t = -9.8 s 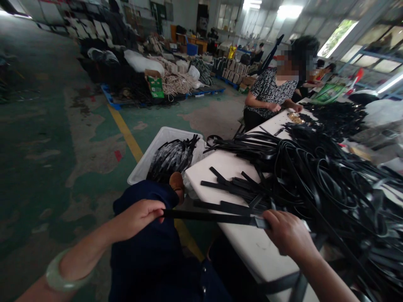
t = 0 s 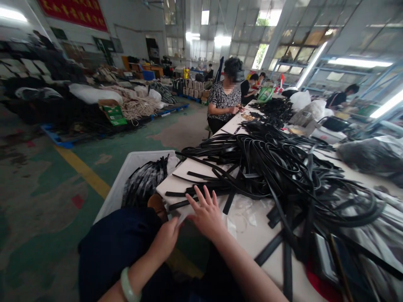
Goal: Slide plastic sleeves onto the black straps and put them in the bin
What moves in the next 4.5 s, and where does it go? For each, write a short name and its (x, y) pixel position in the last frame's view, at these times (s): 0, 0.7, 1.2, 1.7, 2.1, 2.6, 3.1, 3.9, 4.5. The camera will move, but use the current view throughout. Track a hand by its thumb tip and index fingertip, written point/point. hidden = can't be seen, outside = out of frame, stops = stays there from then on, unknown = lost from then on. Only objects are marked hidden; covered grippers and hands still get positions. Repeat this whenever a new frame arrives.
clear plastic sleeve: (179, 216) (191, 229) (203, 242) (204, 222) (197, 218) (185, 206) (188, 210) (186, 214) (185, 218)
black strap: hidden hidden hidden hidden hidden (220, 178) (227, 203) (224, 206) (223, 212)
right hand: (192, 217)/(190, 198) (179, 255)/(174, 223) (207, 250)/(202, 261) (207, 235)/(210, 214) (204, 209)/(204, 218) (221, 183)/(219, 184) (222, 201)/(227, 211) (222, 204)/(226, 214) (219, 208)/(227, 218)

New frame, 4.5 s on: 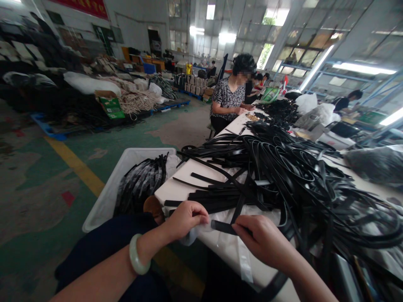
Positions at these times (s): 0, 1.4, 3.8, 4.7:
clear plastic sleeve: (191, 235) (206, 245) (211, 249) (210, 249)
black strap: (239, 231) (233, 234) (236, 249) (219, 249)
left hand: (208, 221)/(209, 224) (218, 239)/(213, 242) (205, 268)/(194, 272) (196, 263)/(197, 257)
right hand: (234, 226)/(244, 240) (232, 234)/(237, 236) (245, 251)/(234, 236) (236, 256)/(233, 265)

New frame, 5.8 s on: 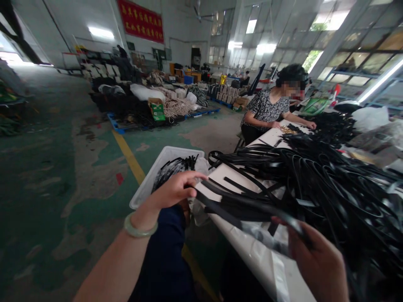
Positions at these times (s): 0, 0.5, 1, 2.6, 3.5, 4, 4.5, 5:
clear plastic sleeve: (258, 231) (167, 191) (166, 179) hidden hidden hidden hidden hidden
black strap: (252, 214) (164, 193) (163, 182) hidden hidden hidden hidden hidden
black strap: hidden hidden hidden (170, 157) (243, 198) (244, 193) (262, 185) (354, 225)
left hand: (200, 190)/(202, 187) (128, 239)/(131, 250) unknown
right hand: (284, 230)/(280, 222) (184, 167)/(181, 172) (219, 194)/(218, 183) (291, 246)/(274, 229) (283, 248)/(276, 250) (257, 229)/(255, 236) (257, 209)/(254, 208) (388, 270)/(376, 277)

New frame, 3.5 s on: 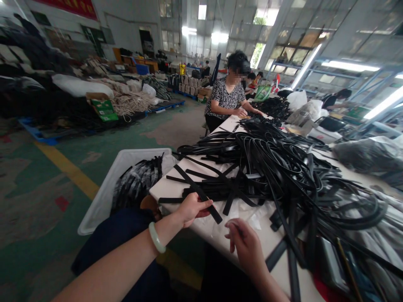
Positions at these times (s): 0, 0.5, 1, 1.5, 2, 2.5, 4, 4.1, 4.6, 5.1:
black strap: (196, 190) (195, 185) (210, 173) (267, 190) (258, 200) (260, 208) (237, 252) (243, 251) (266, 247) (222, 229)
clear plastic sleeve: hidden hidden hidden (186, 215) (193, 220) (190, 225) (145, 276) (156, 297) (195, 247) (189, 247)
left hand: (215, 201)/(208, 201) (216, 206)/(210, 206) (209, 202)/(207, 199) (180, 230)/(179, 232) (198, 231)/(197, 228) (200, 230)/(198, 227) outside outside (209, 244)/(211, 247) (205, 242)/(206, 244)
right hand: (230, 225)/(227, 228) (208, 216)/(208, 223) (205, 198)/(205, 197) (285, 219)/(278, 228) (220, 207)/(216, 212) (219, 213)/(214, 213) (198, 264)/(189, 272) (204, 252)/(197, 259) (219, 232)/(220, 236) (223, 213)/(213, 212)

